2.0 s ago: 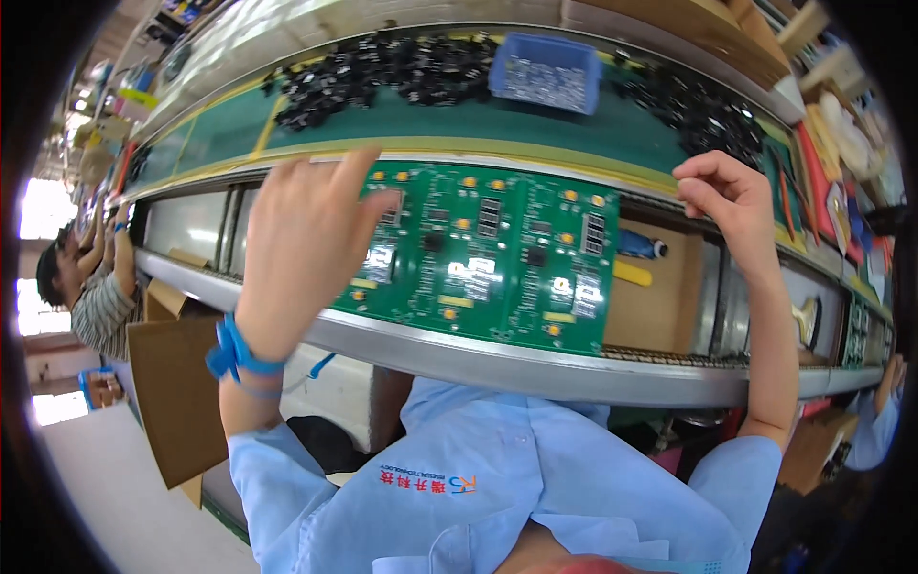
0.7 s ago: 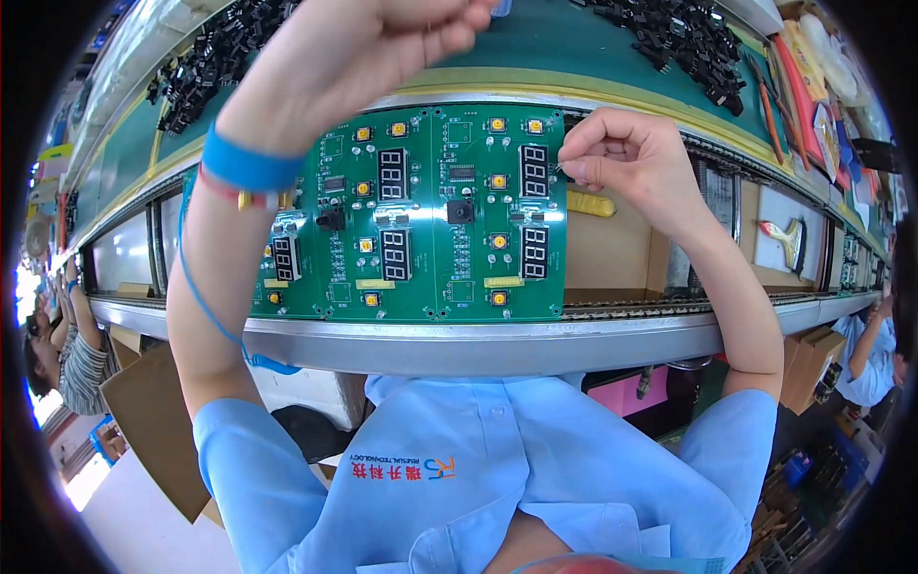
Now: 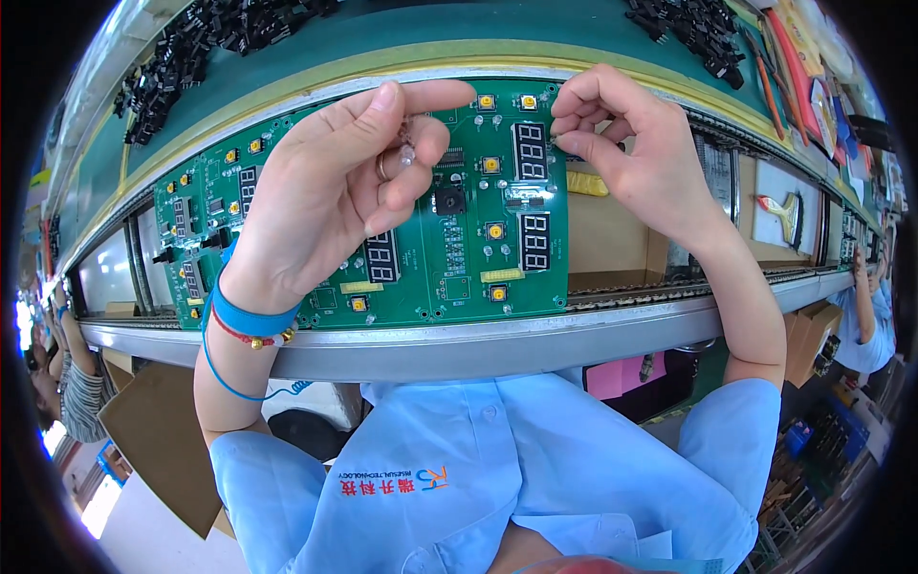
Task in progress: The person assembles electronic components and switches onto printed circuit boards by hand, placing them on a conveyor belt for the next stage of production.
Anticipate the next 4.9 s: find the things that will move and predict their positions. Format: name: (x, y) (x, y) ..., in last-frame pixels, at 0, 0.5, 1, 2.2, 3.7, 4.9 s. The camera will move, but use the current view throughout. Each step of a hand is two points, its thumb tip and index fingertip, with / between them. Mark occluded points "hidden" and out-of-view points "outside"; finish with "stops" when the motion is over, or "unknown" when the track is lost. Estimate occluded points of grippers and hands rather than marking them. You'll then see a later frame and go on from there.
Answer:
handful of clear LEDs: (406, 149) (429, 158) (449, 137) hidden hidden hidden
left hand: (400, 86)/(463, 97) (408, 91)/(453, 104) (431, 134)/(464, 120) (259, 117)/(319, 95) (230, 156)/(270, 138) (140, 220)/(151, 174)
right hand: (567, 138)/(564, 114) (572, 139)/(558, 125) (514, 140)/(483, 89) (441, 129)/(448, 122) (298, 131)/(298, 117) (315, 159)/(307, 154)

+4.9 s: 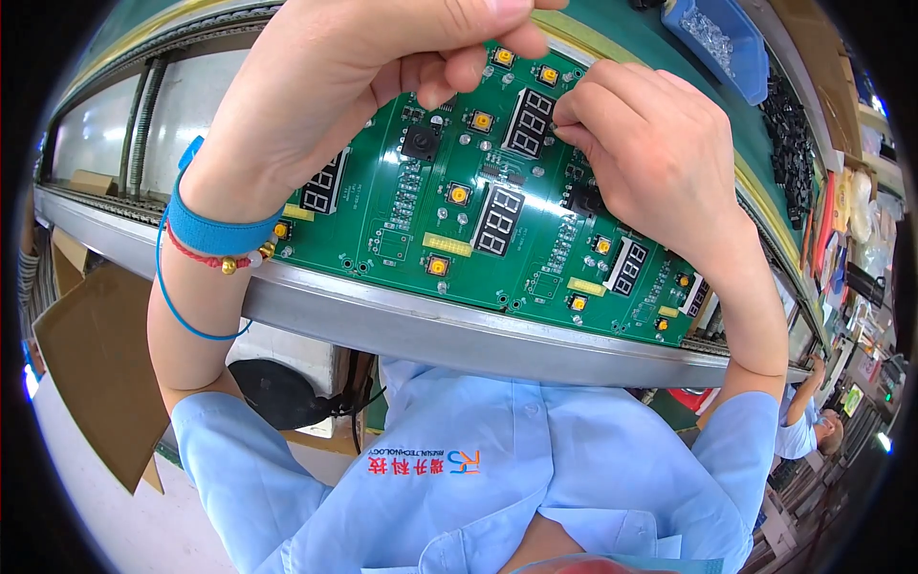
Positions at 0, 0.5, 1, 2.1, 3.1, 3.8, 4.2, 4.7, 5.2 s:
left hand: (436, 14)/outside (511, 9)/(514, 29) outside/(476, 0) outside outside outside (654, 5)/outside (674, 28)/(662, 15) outside
right hand: (584, 132)/(590, 125) (589, 51)/(592, 21) (549, 35)/(551, 12) (417, 65)/(426, 47) (792, 129)/(801, 121) (777, 151)/(781, 127) (779, 150)/(786, 125) (776, 153)/(789, 133) (762, 163)/(767, 144)

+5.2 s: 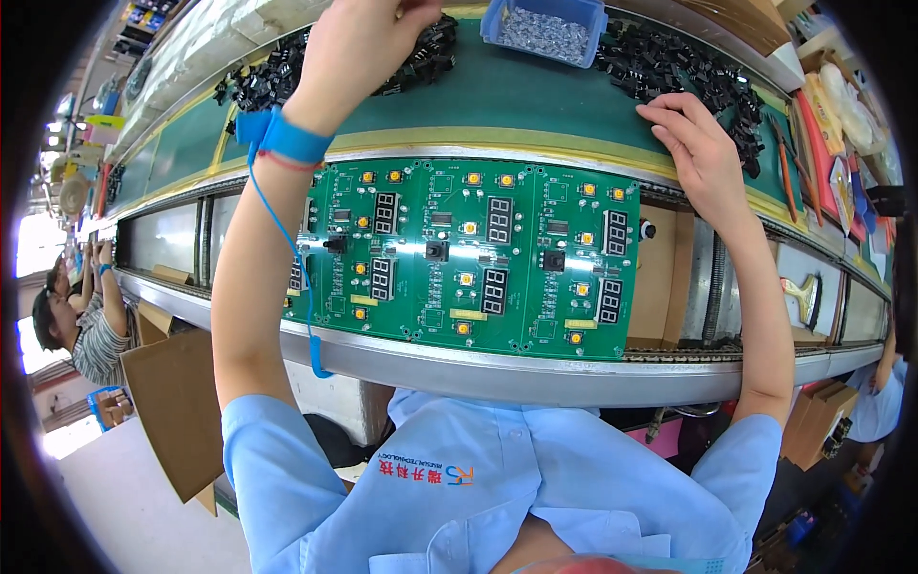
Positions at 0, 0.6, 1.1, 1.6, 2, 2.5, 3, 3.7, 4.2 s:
black rotary switch: hidden (665, 134) (586, 163) (558, 190) stops
black rotary switch: hidden (431, 65) (390, 113) (380, 124) (413, 155) (429, 174) (451, 186) stops
black rotary switch: hidden hidden hidden hidden hidden (673, 114) (637, 194) (556, 333) (560, 334)
left hand: (426, 11)/outside (442, 78)/(431, 53) (407, 130)/(420, 106) (394, 132)/(411, 108) (414, 167)/(425, 135) (422, 183)/(440, 157) (423, 167)/(431, 131) (344, 101)/(342, 71) (343, 95)/(335, 78)
right hand: (658, 131)/(647, 110) (659, 140)/(653, 120) (593, 176)/(593, 150) (567, 203)/(576, 181) (672, 113)/(671, 85) (666, 114)/(667, 96) (616, 238)/(595, 226) (582, 348)/(558, 320) (654, 135)/(649, 105)

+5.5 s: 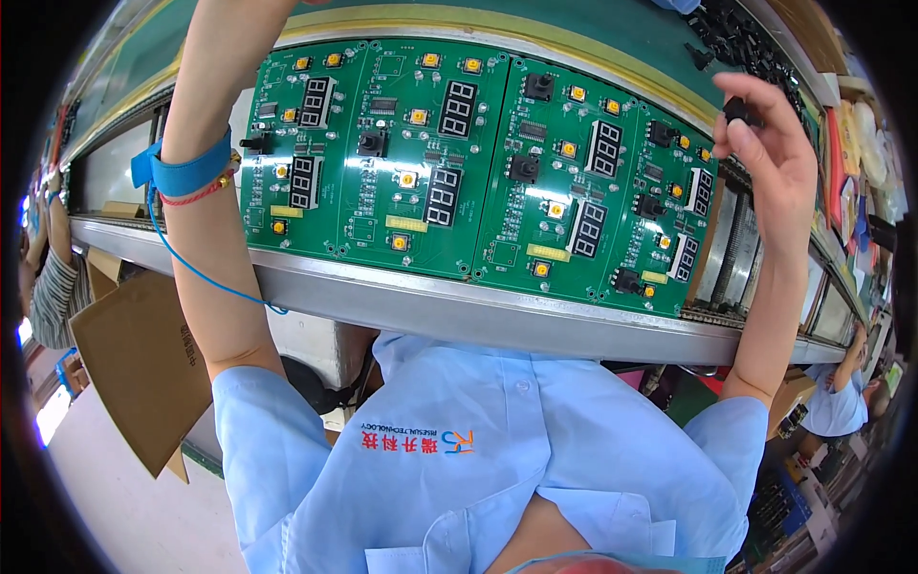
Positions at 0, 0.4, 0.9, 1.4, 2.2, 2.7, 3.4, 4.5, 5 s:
green circuit board panel: (495, 168) (495, 168) (495, 168) (495, 168) (495, 168) (507, 167) (662, 207) stops
black rotary switch: (737, 110) (542, 253) (526, 253) (663, 284) stops
black rotary switch: hidden hidden hidden (340, 64) (397, 59) (595, 103) stops
black rotary switch: hidden hidden hidden hidden (720, 67) (733, 63) (592, 256) (563, 260) (563, 260)
left hand: outside outside outside (336, 95)/outside (383, 61)/(434, 8) (279, 84)/(257, 121) outside outside outside
right hand: (723, 131)/(716, 97) (538, 279)/(544, 235) (520, 279)/(534, 251) (704, 62)/(709, 45) (713, 68)/(710, 49) (734, 70)/(723, 46) (606, 264)/(596, 234) (748, 96)/(744, 57) (740, 102)/(734, 74)

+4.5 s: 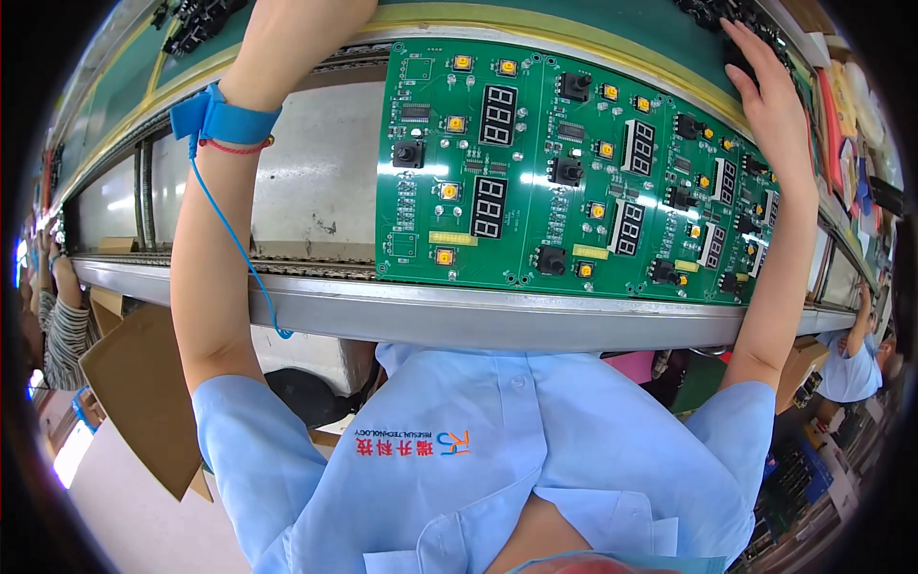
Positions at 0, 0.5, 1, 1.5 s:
left hand: outside outside outside (195, 1)/outside
right hand: (738, 62)/(729, 22) (729, 69)/(720, 40) (757, 55)/(753, 35) (737, 58)/(728, 26)

